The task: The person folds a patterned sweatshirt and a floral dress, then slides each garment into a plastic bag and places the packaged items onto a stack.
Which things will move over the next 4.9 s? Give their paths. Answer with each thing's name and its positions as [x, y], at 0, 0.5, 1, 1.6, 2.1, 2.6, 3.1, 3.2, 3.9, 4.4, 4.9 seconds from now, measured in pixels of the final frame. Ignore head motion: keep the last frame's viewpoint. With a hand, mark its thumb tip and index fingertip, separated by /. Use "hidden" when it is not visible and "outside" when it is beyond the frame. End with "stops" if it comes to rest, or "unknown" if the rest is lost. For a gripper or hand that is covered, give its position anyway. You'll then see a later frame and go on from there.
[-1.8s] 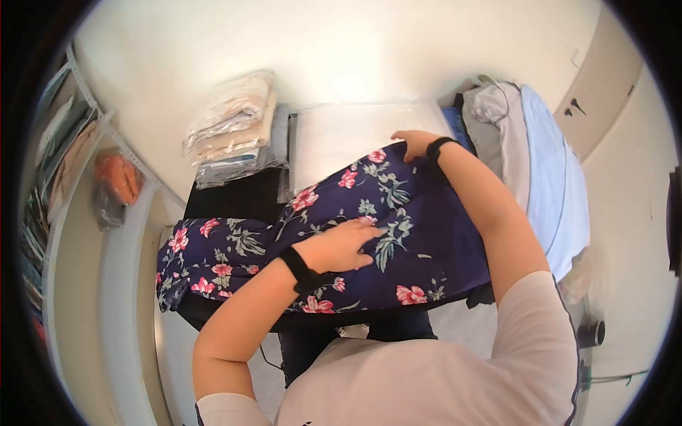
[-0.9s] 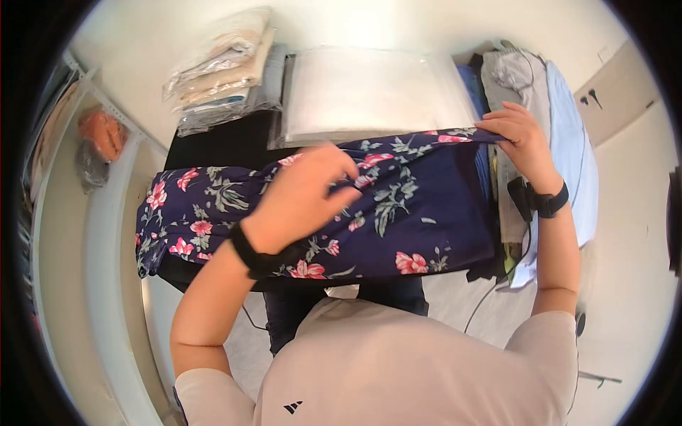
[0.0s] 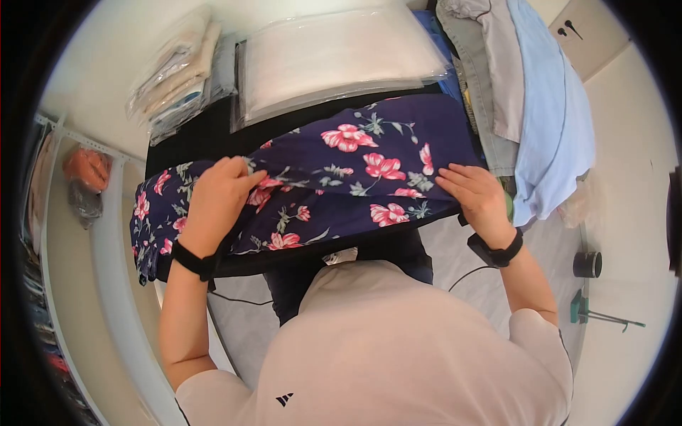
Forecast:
navy floral dress: [311, 186] [280, 197] [291, 185] [298, 182] [276, 197] [260, 205] [266, 187] [259, 192] [195, 214] [208, 206] [211, 209]
left hand: [249, 188]/[262, 178] [348, 242]/[351, 184] [346, 233]/[350, 186] [345, 231]/[350, 186] [340, 237]/[346, 193] [348, 240]/[346, 194] [214, 285]/[215, 262] [167, 279]/[160, 259] [126, 251]/[128, 248] [136, 231]/[120, 231] [122, 227]/[121, 228]
right hand: [456, 195]/[440, 180] [453, 215]/[438, 192] [470, 207]/[447, 175] [454, 141]/[446, 147] [505, 140]/[492, 113] [365, 173]/[348, 132] [371, 168]/[376, 125] [363, 168]/[367, 124] [180, 265]/[163, 247] [189, 273]/[168, 249] [191, 288]/[166, 257]

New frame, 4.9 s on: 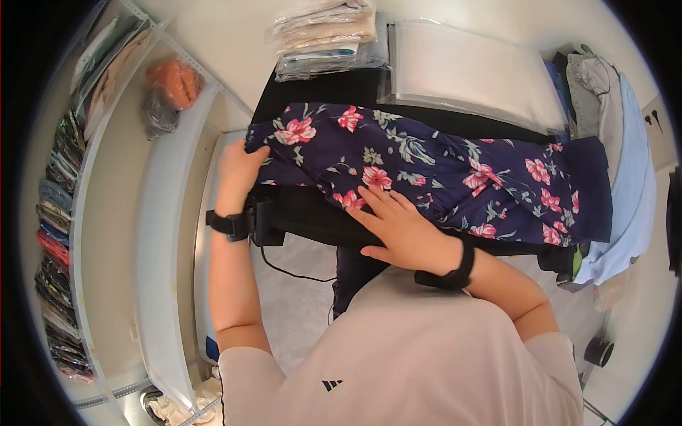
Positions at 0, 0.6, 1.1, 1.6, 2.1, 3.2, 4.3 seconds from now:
navy floral dress: [432, 174] [464, 178] [507, 178] [485, 197] [483, 180] [470, 189] [488, 188]
left hand: [267, 150]/[258, 150] [305, 109]/[304, 102] [471, 186]/[473, 169] [406, 217]/[393, 202] [400, 226]/[403, 212] [395, 207]/[408, 185] [355, 173]/[350, 164]
right hand: [367, 250]/[352, 205] [378, 213]/[379, 175] [488, 154]/[462, 166] [440, 149]/[421, 144] [450, 190]/[441, 187] [413, 105]/[415, 108] [457, 210]/[438, 187]

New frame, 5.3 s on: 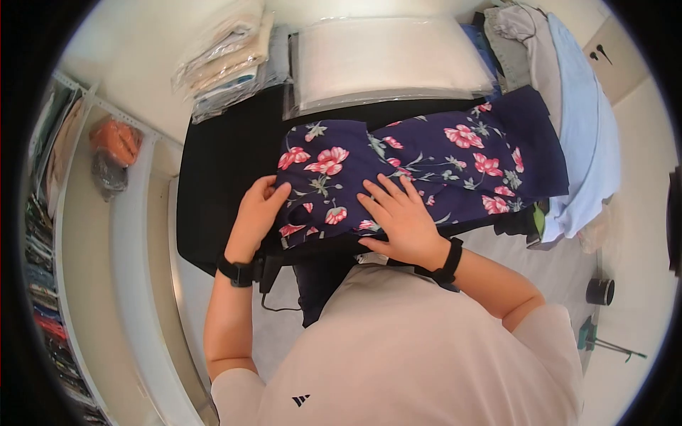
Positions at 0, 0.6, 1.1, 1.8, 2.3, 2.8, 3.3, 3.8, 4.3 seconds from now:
navy floral dress: [421, 168] [493, 151] [494, 157] [484, 162] [474, 162] [482, 160] [494, 164] stops
left hand: [287, 187]/[279, 173] [445, 149]/[446, 118] [455, 190]/[463, 165] [450, 218]/[463, 180] [451, 227]/[472, 199] [452, 224]/[472, 199] [469, 113]/[472, 99] [452, 110]/[445, 101] [420, 157]/[406, 159]
right hand: [368, 240]/[363, 197] [412, 212]/[409, 190] [418, 218]/[411, 231] [472, 126]/[478, 116] [447, 105]/[446, 111] [496, 153]/[499, 146] [490, 214]/[498, 206] [494, 217]/[500, 210] [479, 231]/[479, 191]

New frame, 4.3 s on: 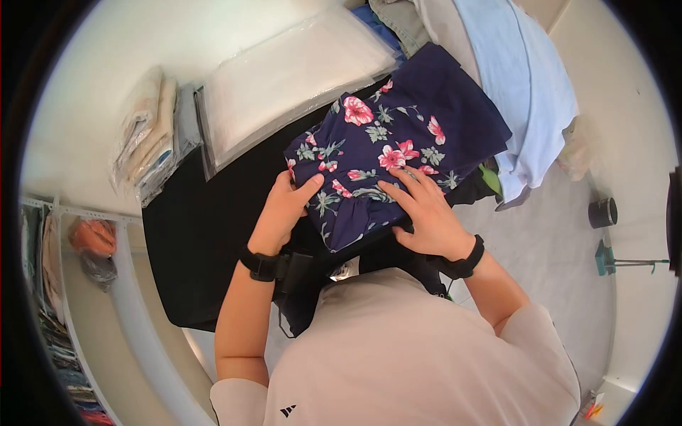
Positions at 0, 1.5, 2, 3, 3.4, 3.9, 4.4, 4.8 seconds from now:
navy floral dress: [392, 147] [359, 171] [361, 168] [323, 101] [345, 190] [354, 188] [349, 187] [365, 169]
left hand: [315, 174]/[310, 179] [395, 205]/[379, 152] [395, 226]/[391, 166] [261, 206]/[289, 192] [274, 207]/[283, 203] [298, 229]/[323, 198] [301, 241]/[339, 222] [221, 182]/[215, 157]
right hand: [407, 224]/[383, 185] [412, 203]/[404, 192] [356, 128]/[379, 121] [388, 136]/[374, 107] [406, 208]/[365, 202] [416, 188]/[411, 173] [383, 171]/[364, 168] [414, 169]/[385, 163]

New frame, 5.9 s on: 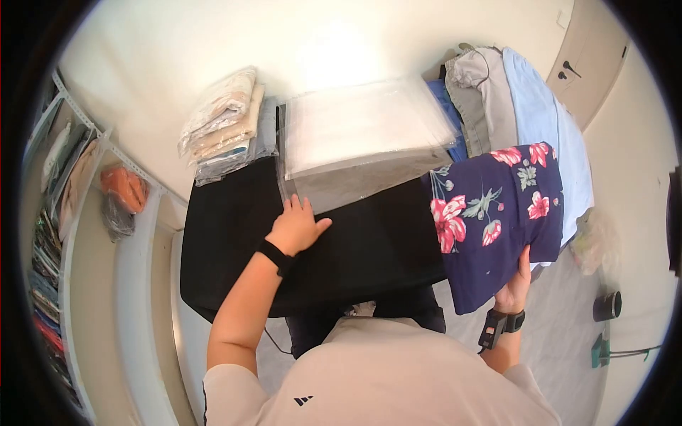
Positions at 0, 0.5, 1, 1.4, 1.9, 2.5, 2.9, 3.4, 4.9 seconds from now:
navy floral dress: [493, 218] [521, 224] [506, 221] [512, 228] [414, 268] [425, 232] [417, 230] [409, 227] [352, 138]
clear plastic bag: [364, 165] [369, 200] [376, 195] [377, 205] [376, 193] [375, 196] [376, 197] [377, 196] [369, 173]
left hand: [326, 224]/[304, 201] [332, 242]/[334, 210] [359, 247]/[360, 217] [368, 265]/[376, 238] [347, 230]/[363, 198] [343, 235]/[365, 202] [350, 244]/[364, 225] [411, 270]/[409, 240] [398, 278]/[387, 248]
right hand: [528, 249]/[509, 230] [545, 253]/[528, 232] [535, 249]/[518, 231] [540, 251]/[521, 233] [462, 261]/[441, 257] [460, 229]/[440, 228] [446, 232]/[429, 227] [440, 233]/[425, 229] [367, 144]/[361, 146]

